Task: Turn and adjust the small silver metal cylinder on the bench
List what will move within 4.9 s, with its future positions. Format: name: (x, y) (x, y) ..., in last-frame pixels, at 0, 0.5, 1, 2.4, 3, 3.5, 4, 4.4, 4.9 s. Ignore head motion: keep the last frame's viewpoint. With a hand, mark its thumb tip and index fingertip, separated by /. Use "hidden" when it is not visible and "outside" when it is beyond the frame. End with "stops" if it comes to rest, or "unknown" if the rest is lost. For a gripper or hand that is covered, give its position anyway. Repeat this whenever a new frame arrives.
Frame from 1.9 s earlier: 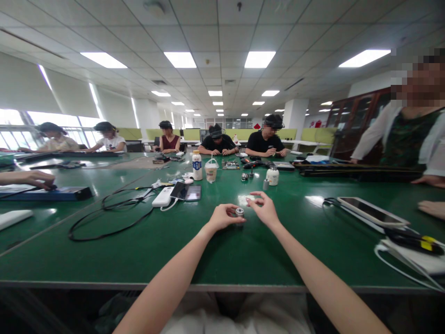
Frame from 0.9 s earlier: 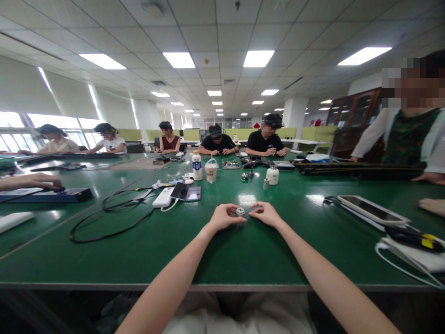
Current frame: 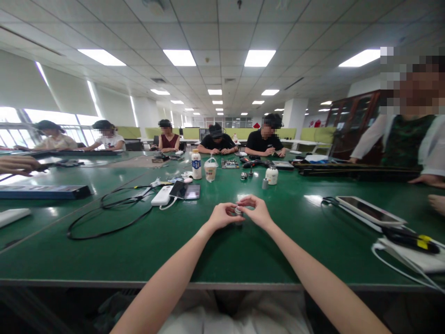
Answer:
left hand: (244, 220)/(240, 209) (244, 220)/(241, 209) (244, 220)/(240, 210) (240, 220)/(238, 211) (241, 222)/(238, 210) (243, 211)/(242, 207) (234, 201)/(235, 201) (231, 213)/(228, 211) (239, 206)/(238, 205)
right hand: (237, 207)/(240, 203) (238, 207)/(241, 205) (238, 207)/(239, 203) (245, 219)/(244, 211) (237, 208)/(238, 203) (248, 198)/(248, 195) (242, 204)/(240, 200) (237, 223)/(237, 209) (234, 220)/(237, 211)

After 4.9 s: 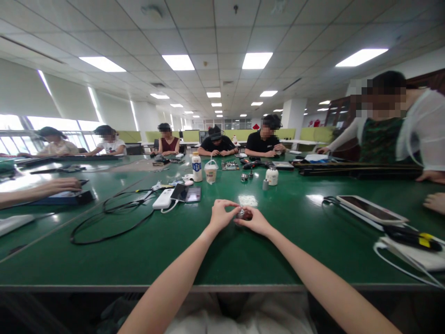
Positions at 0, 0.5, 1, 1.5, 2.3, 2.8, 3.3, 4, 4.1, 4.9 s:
left hand: (240, 208)/(239, 207) (242, 209)/(240, 209) (243, 212)/(243, 204) (243, 211)/(241, 202) (231, 217)/(229, 209) (238, 209)/(235, 203) (241, 211)/(238, 203) (242, 212)/(239, 202) (238, 205)/(235, 199) (238, 208)/(234, 200)

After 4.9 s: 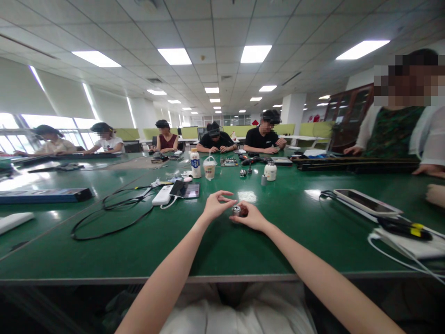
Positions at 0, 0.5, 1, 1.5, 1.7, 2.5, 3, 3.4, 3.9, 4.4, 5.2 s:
left hand: (236, 203)/(232, 196) (236, 205)/(238, 195) (230, 206)/(228, 199) (234, 201)/(230, 195) (239, 206)/(236, 198) (240, 207)/(239, 198) (239, 204)/(237, 196) (229, 212)/(228, 204) (238, 204)/(235, 197) (236, 207)/(238, 197) (233, 199)/(229, 193)

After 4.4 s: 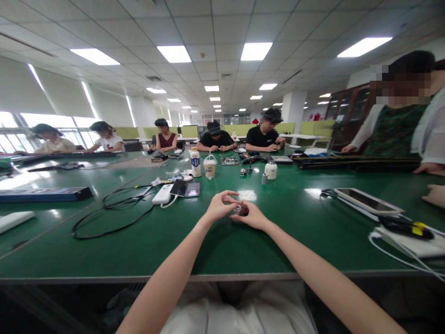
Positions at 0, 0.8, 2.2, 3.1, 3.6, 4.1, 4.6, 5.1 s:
left hand: (237, 206)/(239, 196) (234, 198)/(230, 191) (238, 206)/(239, 196) (239, 204)/(237, 195) (239, 206)/(239, 195) (229, 210)/(229, 202) (239, 204)/(238, 197) (238, 207)/(240, 197)

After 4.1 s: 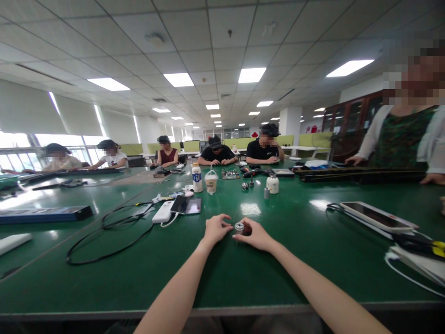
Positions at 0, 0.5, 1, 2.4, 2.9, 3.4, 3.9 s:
left hand: (231, 229)/(231, 221) (242, 223)/(240, 215) (241, 226)/(242, 215) (240, 224)/(239, 214) (241, 224)/(240, 213) (228, 227)/(227, 218) (240, 223)/(240, 212)

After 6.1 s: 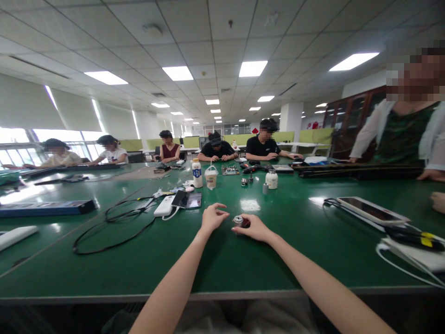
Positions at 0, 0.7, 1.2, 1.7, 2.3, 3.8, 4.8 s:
left hand: (229, 215)/(227, 209) (239, 217)/(238, 207) (240, 218)/(239, 207) (229, 221)/(228, 213) (239, 216)/(237, 208) stops

